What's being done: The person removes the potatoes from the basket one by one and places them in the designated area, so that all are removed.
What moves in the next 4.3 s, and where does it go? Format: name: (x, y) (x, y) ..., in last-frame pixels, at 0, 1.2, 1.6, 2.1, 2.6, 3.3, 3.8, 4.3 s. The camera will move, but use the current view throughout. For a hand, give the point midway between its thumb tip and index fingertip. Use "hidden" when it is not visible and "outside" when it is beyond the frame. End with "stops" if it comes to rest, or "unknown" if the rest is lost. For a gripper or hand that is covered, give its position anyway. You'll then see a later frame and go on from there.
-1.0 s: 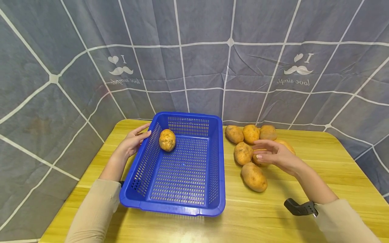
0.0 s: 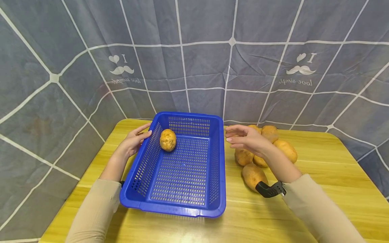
yellow potato with a rough patch: (168, 140) (168, 140) (168, 140) (168, 139) (167, 141) (167, 145) (167, 146) (163, 148)
right hand: (225, 136) (182, 132) (171, 133) (164, 135) (161, 136) (161, 140) (160, 141) (157, 143)

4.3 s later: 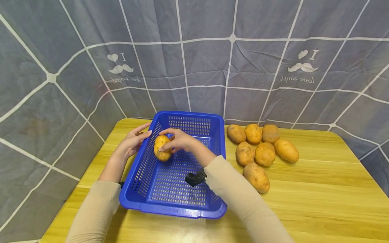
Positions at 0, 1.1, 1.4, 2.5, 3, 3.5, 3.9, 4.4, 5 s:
yellow potato with a rough patch: (163, 148) (172, 151) (181, 150) (217, 146) (229, 150) (246, 153) (262, 157) (273, 163) (281, 170)
right hand: (157, 142) (168, 144) (179, 142) (217, 139) (231, 143) (248, 147) (265, 149) (277, 156) (288, 164)

